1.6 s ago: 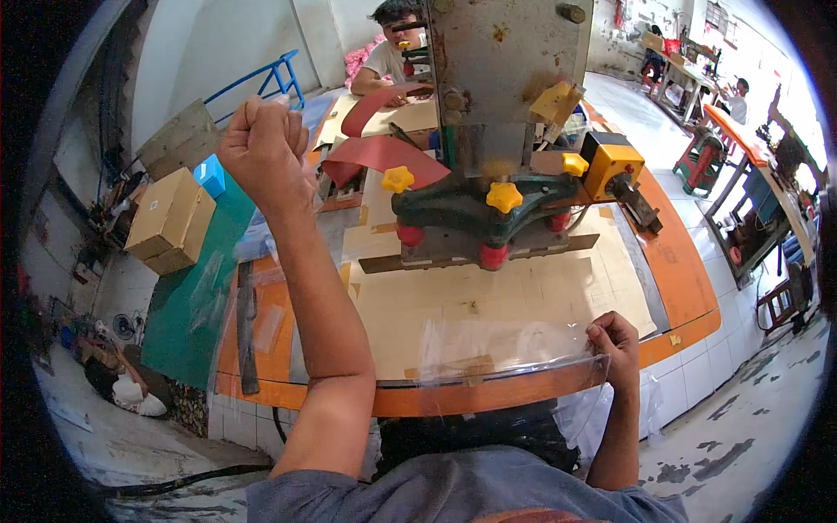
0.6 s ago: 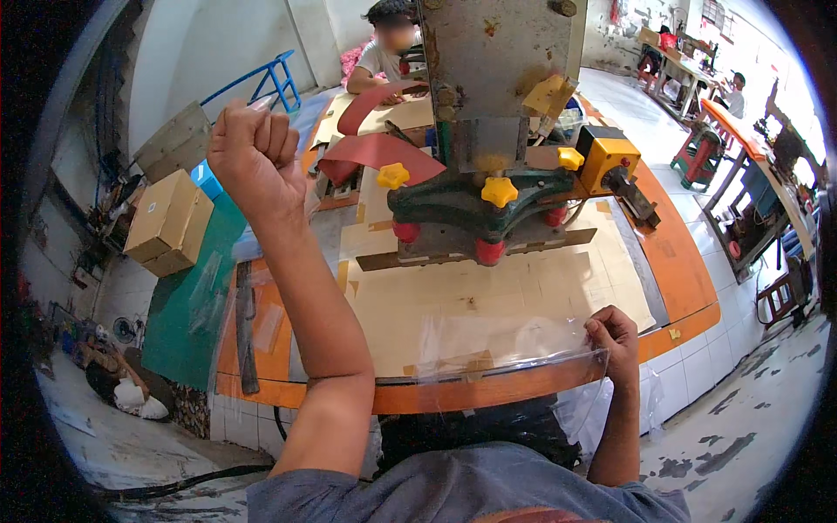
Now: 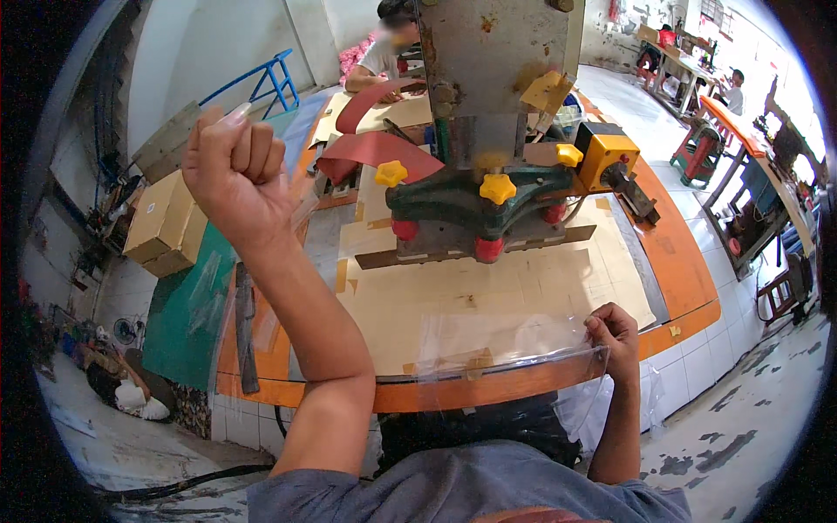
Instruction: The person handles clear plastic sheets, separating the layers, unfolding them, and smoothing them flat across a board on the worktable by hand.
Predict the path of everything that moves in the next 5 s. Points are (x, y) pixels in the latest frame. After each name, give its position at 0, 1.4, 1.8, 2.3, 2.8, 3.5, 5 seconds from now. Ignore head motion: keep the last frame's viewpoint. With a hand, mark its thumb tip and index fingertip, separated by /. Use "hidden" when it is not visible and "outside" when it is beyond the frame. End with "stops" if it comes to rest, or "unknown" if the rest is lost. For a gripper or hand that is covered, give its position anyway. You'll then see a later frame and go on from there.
clear plastic sheet: (510, 358) (523, 373) (519, 383) (546, 359) (544, 349) (540, 350) (514, 340)
left hand: (239, 113)/(215, 162) (474, 368)/(471, 320) (521, 385)/(516, 354) (449, 316)/(444, 312) (450, 294)/(451, 289) (439, 298)/(441, 305) (439, 290)/(423, 282)
right hand: (588, 320)/(591, 325) (612, 329)/(614, 326) (587, 336)/(593, 332) (677, 281)/(672, 286) (674, 286)/(668, 293) (676, 288)/(662, 295) (593, 273)/(586, 272)

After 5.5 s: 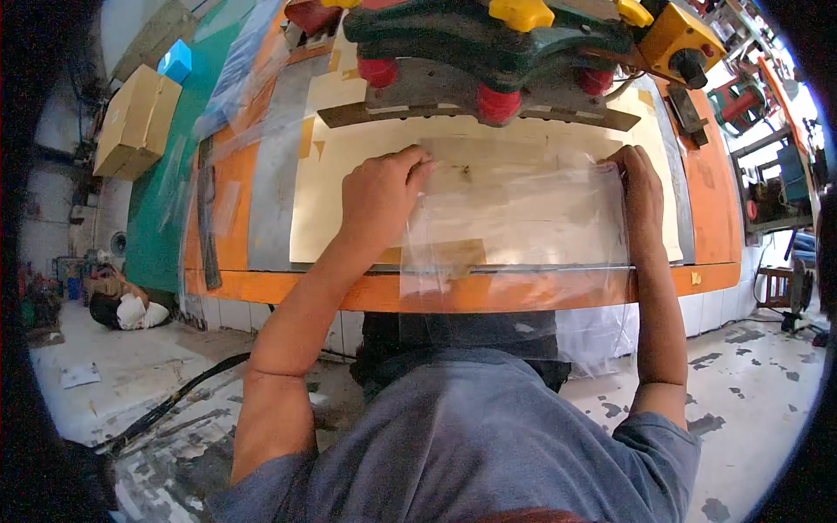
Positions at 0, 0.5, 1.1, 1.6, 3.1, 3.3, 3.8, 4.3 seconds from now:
left hand: (432, 168)/(422, 161) (423, 176)/(418, 164) (423, 175)/(422, 163) (423, 161)/(421, 151) (409, 158)/(411, 134) (405, 159)/(409, 135) (402, 158)/(404, 135) (397, 160)/(402, 137)
right hand: (618, 168)/(615, 163) (612, 169)/(604, 163) (593, 197)/(603, 165) (588, 170)/(596, 143) (583, 169)/(597, 147) stops

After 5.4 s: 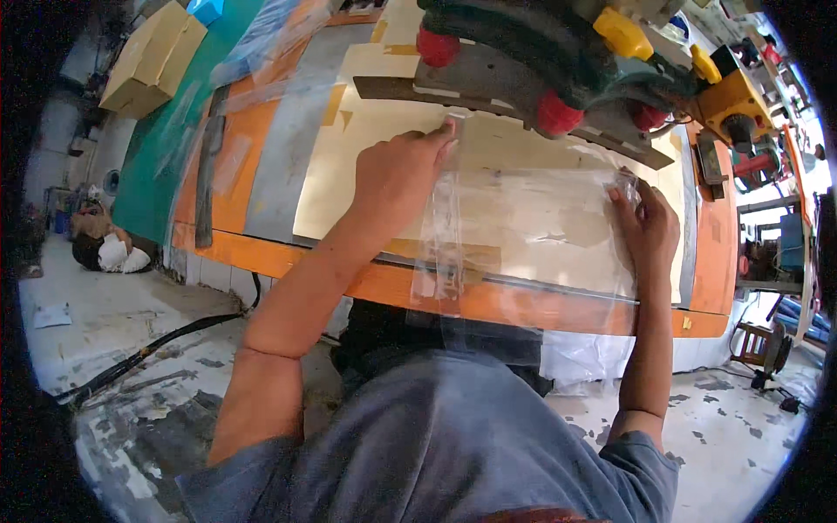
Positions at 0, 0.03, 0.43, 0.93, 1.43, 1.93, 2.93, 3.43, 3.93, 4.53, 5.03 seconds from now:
left hand: (446, 150)/(452, 130) (446, 150)/(453, 130) (444, 156)/(453, 131) (448, 152)/(450, 132) (453, 153)/(458, 136) (434, 151)/(443, 131) (432, 150)/(442, 127) (433, 151)/(441, 128) (428, 153)/(439, 128) (456, 181)/(454, 164) (450, 196)/(450, 167)
right hand: (614, 193)/(630, 180) (614, 193)/(631, 180) (615, 193)/(632, 180) (618, 193)/(630, 175) (618, 193)/(636, 178) (611, 197)/(626, 176) (608, 196)/(624, 177) (608, 195)/(623, 179) (608, 195)/(624, 177) (621, 206)/(626, 184) (624, 221)/(630, 195)

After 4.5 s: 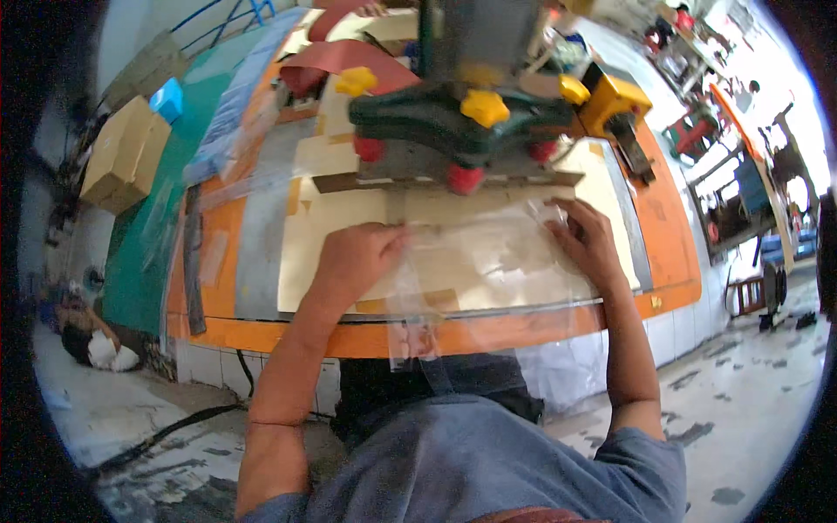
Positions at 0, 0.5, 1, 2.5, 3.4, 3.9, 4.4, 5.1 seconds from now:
left hand: (405, 245)/(402, 231) (404, 259)/(399, 234) stops
right hand: (553, 224)/(553, 205) (560, 237)/(561, 212) (546, 247)/(556, 221) stops

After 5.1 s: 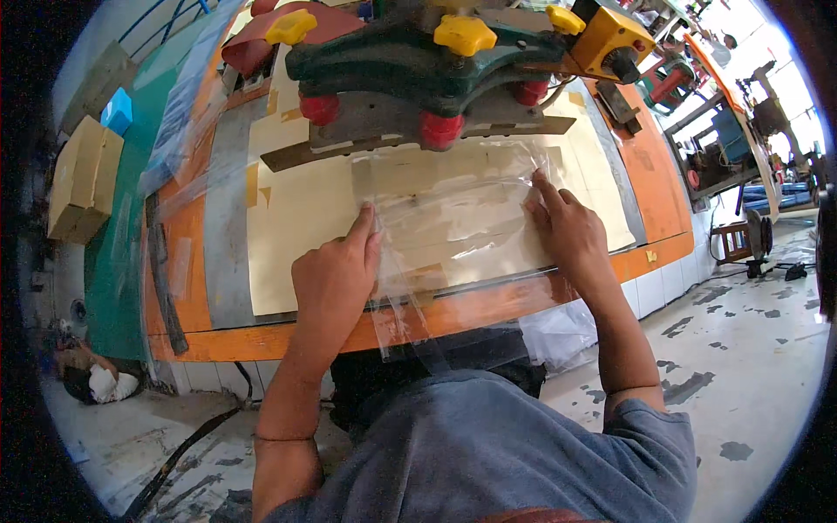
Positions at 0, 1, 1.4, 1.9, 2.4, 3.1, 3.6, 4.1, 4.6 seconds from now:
right hand: (532, 204)/(541, 175) (533, 200)/(539, 173) (548, 193)/(549, 176) (549, 162)/(557, 159) (543, 165)/(552, 161) (542, 171)/(550, 149) (540, 189)/(539, 181) (554, 195)/(559, 192) (566, 191)/(574, 186)

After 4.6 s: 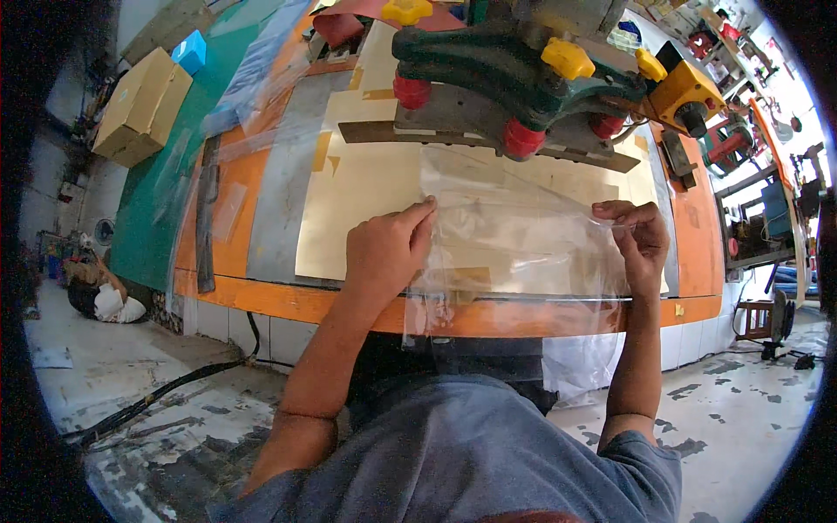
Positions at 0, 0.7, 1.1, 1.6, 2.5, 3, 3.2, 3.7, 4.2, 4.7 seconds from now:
clear plastic sheet: (517, 252) (516, 201) (462, 146) (486, 241) (428, 262) (449, 266) (456, 265) (462, 267) (468, 266) (470, 265)
left hand: (433, 220)/(429, 208) (349, 95)/(361, 115) outside outside/(464, 10) (550, 78)/(530, 95) (543, 98)/(534, 94) (544, 108)/(536, 101) (569, 117)/(549, 103) (553, 128)/(549, 105) (555, 129)/(554, 114)
right hand: (616, 226)/(624, 223) (693, 181)/(693, 178) (677, 146)/(680, 129) (585, 43)/(593, 7) (583, 99)/(593, 91) (604, 118)/(610, 100) (605, 125)/(614, 113) (601, 119)/(612, 99) (600, 122)/(604, 96) (603, 127)/(610, 104)

